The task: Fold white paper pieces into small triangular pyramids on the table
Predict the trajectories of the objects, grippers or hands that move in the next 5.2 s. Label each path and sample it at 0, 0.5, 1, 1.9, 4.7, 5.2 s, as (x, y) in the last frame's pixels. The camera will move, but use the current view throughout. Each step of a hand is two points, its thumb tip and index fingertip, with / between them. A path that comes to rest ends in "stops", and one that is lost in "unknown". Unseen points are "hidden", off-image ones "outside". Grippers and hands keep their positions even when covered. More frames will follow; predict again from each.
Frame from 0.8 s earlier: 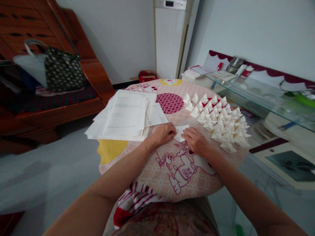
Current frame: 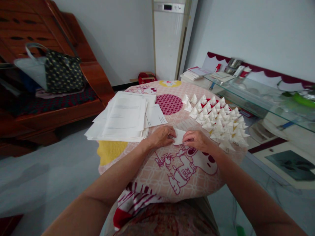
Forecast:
right hand: (184, 143)/(184, 146) (183, 137)/(184, 140) (186, 134)/(187, 138) (181, 132)/(179, 135) unknown

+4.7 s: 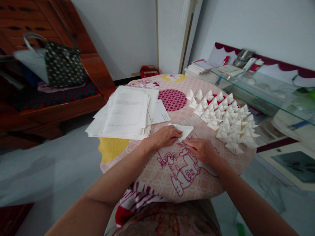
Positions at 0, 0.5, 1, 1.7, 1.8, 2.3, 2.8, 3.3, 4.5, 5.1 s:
left hand: (178, 139)/(182, 140) (178, 139)/(183, 139) (178, 138)/(182, 140) (178, 138)/(182, 141) (178, 138)/(182, 141) (177, 138)/(183, 139) (181, 137)/(181, 139) (173, 130)/(176, 124) (173, 129)/(175, 126) (172, 129)/(173, 125)

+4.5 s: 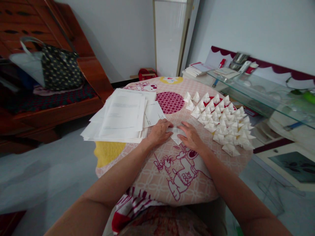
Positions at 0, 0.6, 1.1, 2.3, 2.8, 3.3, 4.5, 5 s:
folded white paper: (177, 134) (176, 134) (177, 134) (177, 134) (178, 129) (181, 128) (175, 139) (174, 140)
left hand: (170, 132)/(172, 128) (170, 132)/(171, 128) (169, 132)/(171, 128) (168, 132)/(170, 125) (171, 129)/(170, 127) (176, 128)/(173, 126) (178, 132)/(173, 137) (174, 136)/(173, 138)
right hand: (178, 135)/(176, 127) (178, 135)/(176, 128) (178, 135)/(176, 128) (179, 135)/(175, 128) (184, 130)/(185, 121) (180, 132)/(180, 129) (177, 144)/(179, 144) (177, 145)/(180, 146)

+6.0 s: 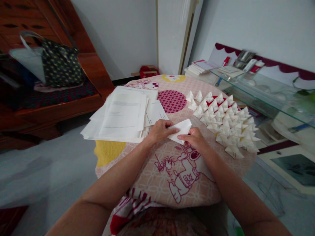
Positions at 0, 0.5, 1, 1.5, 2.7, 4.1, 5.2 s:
folded white paper: (181, 130) (178, 136) (177, 136) (176, 137) (178, 136) (175, 137) (175, 138)
left hand: (178, 130)/(174, 132) (176, 134)/(173, 134) (169, 133)/(171, 132) (167, 134)/(171, 135) (169, 141)/(171, 141) (168, 139)/(168, 141) (169, 137)/(167, 136)
right hand: (177, 138)/(180, 140) (185, 130)/(182, 123) (183, 134)/(178, 130) (181, 134)/(180, 140) (187, 135)/(182, 136) (177, 135)/(176, 135) (179, 136)/(178, 134)

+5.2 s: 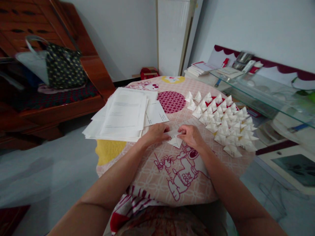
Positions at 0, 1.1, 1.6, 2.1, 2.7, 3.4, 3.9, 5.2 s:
folded white paper: (175, 138) (178, 134) (180, 131) (180, 132) (180, 131) (177, 130) (179, 127) (176, 134)
left hand: (168, 136)/(167, 135) (173, 133)/(172, 136) (166, 133)/(166, 135) (164, 134)/(166, 135) (165, 132)/(164, 134) (169, 130)/(166, 132) (163, 130)/(171, 130) (168, 134)/(168, 136)
right hand: (178, 136)/(178, 134) (178, 133)/(183, 136) (184, 130)/(186, 131) (184, 131)/(184, 130) (184, 130)/(185, 130) (186, 130)/(187, 130) (188, 128)/(186, 127) (183, 136)/(182, 138)

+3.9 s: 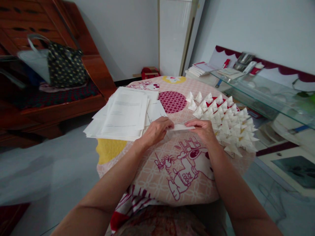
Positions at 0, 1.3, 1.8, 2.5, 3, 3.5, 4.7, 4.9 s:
folded white paper: (179, 127) (176, 134) (176, 133) (176, 133) (176, 134) (177, 134) (178, 131) (177, 131)
left hand: (163, 130)/(172, 130) (169, 134)/(168, 136) (168, 134)/(165, 136) (168, 134)/(165, 136) (168, 134)/(165, 135) (168, 134)/(165, 135) (170, 137)/(180, 139) (170, 138)/(179, 139)
right hand: (188, 128)/(186, 127) (184, 136)/(182, 138) (183, 136)/(182, 137) (183, 136)/(183, 138) (183, 136)/(182, 137) (184, 136)/(183, 137) (181, 137)/(180, 138) (181, 137)/(179, 138)

